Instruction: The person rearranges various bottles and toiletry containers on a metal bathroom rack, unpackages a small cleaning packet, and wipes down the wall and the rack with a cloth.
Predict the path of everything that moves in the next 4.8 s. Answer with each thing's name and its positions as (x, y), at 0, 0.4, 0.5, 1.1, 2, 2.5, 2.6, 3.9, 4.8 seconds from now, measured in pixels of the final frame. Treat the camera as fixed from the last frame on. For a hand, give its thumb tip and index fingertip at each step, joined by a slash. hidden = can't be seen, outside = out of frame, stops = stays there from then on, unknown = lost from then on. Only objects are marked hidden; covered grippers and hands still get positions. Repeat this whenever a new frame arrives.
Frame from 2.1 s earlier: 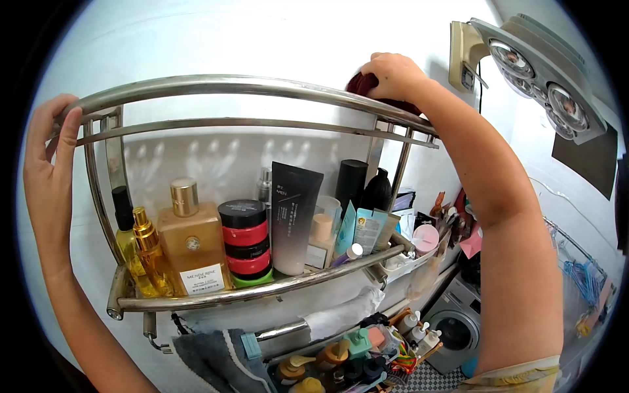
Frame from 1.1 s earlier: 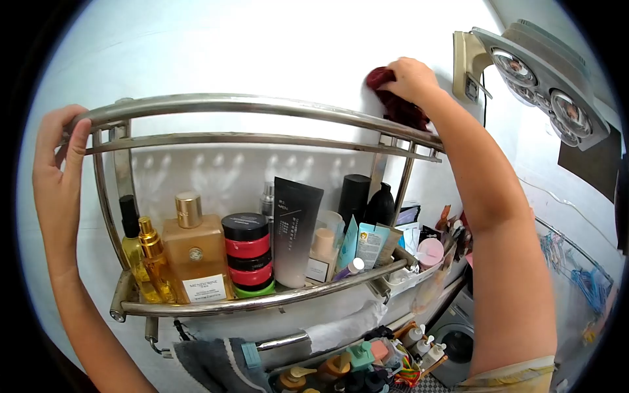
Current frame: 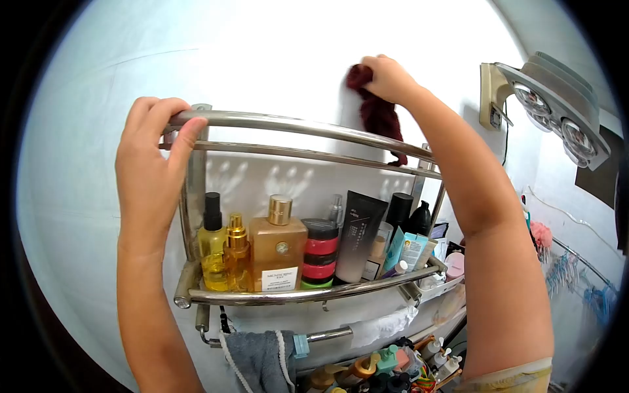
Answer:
dark red cloth: (376, 110) (358, 117) (349, 127) (447, 110) (441, 132) (443, 195) (444, 194) (448, 116) (470, 147)
left hand: (200, 120)/(186, 113) (197, 119)/(184, 113) (197, 119)/(185, 112) (193, 118)/(185, 112) (166, 123)/(162, 114) (161, 121)/(158, 113) (163, 121)/(159, 114) (152, 122)/(151, 110) (155, 123)/(152, 116)
right hand: (369, 83)/(363, 72) (348, 95)/(334, 85) (335, 109)/(314, 103) (464, 87)/(474, 87) (451, 144)/(443, 128) (442, 207)/(440, 192) (444, 203)/(441, 189) (446, 125)/(449, 108) (468, 147)/(475, 138)

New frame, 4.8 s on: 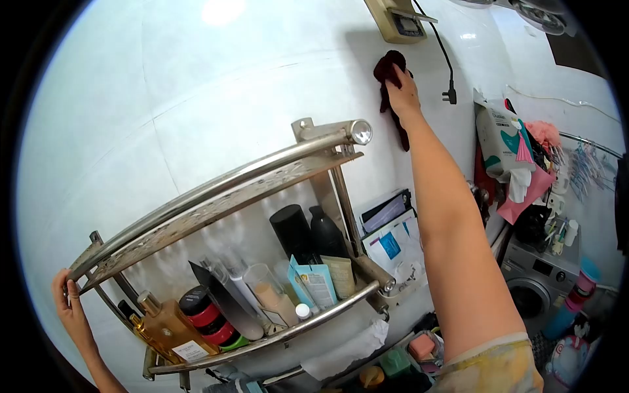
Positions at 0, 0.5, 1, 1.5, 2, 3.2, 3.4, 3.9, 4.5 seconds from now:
dark red cloth: (389, 79) (371, 151) (382, 123) (374, 107) (313, 104) (280, 112) (211, 142) (132, 206) (88, 177)
right hand: (385, 81)/(390, 64) (371, 175)/(366, 140) (380, 141)/(382, 112) (361, 100)/(367, 73) (289, 108)/(290, 65) (258, 88)/(248, 80) (196, 127)/(183, 118) (121, 194)/(114, 192) (76, 159)/(69, 141)

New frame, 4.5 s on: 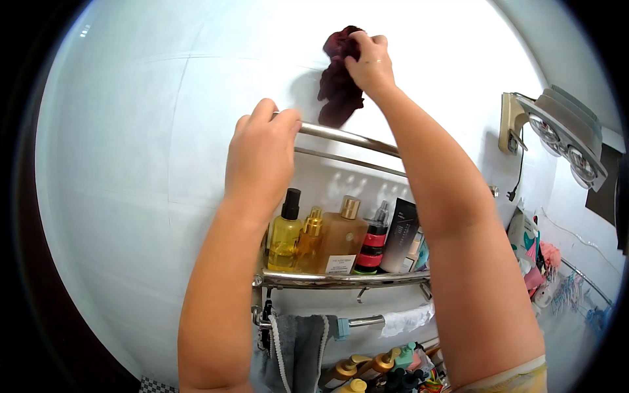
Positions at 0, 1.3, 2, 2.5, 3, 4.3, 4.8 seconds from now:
dark red cloth: (339, 79) (368, 56) (336, 66) (310, 85) (337, 142) (403, 161) (329, 141)
left hand: (296, 124)/(295, 121) (356, 47)/(327, 36) (298, 129)/(299, 110) (297, 124)/(294, 111) (295, 123)/(290, 112) (297, 123)/(293, 117) (301, 125)/(295, 120)
right hand: (347, 59)/(349, 40) (407, 62)/(386, 22) (336, 80)/(331, 52) (325, 98)/(306, 83) (340, 143)/(330, 142) (411, 161)/(395, 155) (318, 137)/(314, 141)

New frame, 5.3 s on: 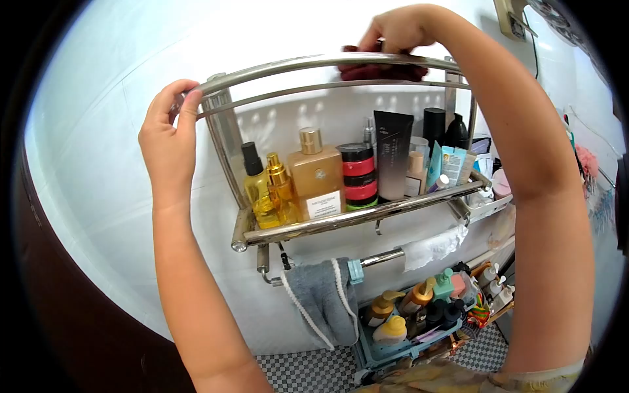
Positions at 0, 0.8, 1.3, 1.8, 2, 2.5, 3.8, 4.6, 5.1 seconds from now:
dark red cloth: (381, 69) (398, 69) (460, 76) (458, 71) (462, 75) (312, 72) (452, 44) (513, 129) (441, 233)
left hand: (197, 93)/(196, 90) (192, 93)/(190, 85) (188, 93)/(188, 86) (188, 95)/(188, 88) (188, 95)/(188, 88) (194, 94)/(193, 90) (191, 95)/(191, 89) (217, 105)/(208, 79) (433, 224)/(423, 203)
right hand: (392, 66)/(361, 67) (402, 64)/(378, 65) (457, 67)/(444, 66) (456, 68)/(443, 60) (457, 71)/(448, 64) (286, 71)/(289, 73) (452, 43)/(442, 31) (530, 138)/(511, 115) (473, 229)/(454, 208)

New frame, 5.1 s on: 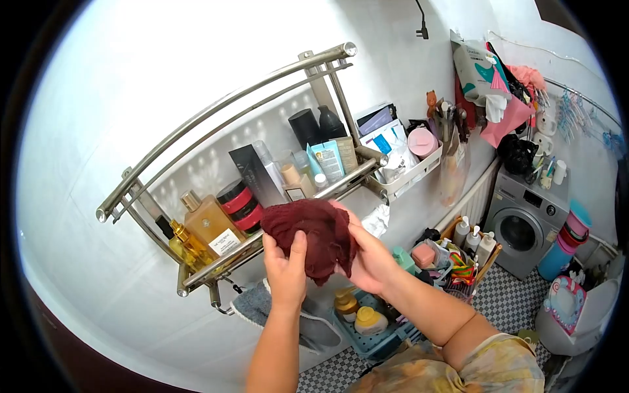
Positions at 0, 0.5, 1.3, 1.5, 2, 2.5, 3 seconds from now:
dark red cloth: (313, 236) (335, 147) (314, 46) (334, 50) (338, 30) (315, 40) (340, 33)
left hand: (298, 232)/(287, 215) (254, 212)/(218, 168) (129, 178)/(127, 172) stops
right hand: (344, 221)/(328, 205) (335, 151)/(361, 107) (314, 41)/(302, 29) (320, 36)/(320, 32) (327, 14)/(331, 11) (315, 44)/(313, 27) (335, 12)/outside

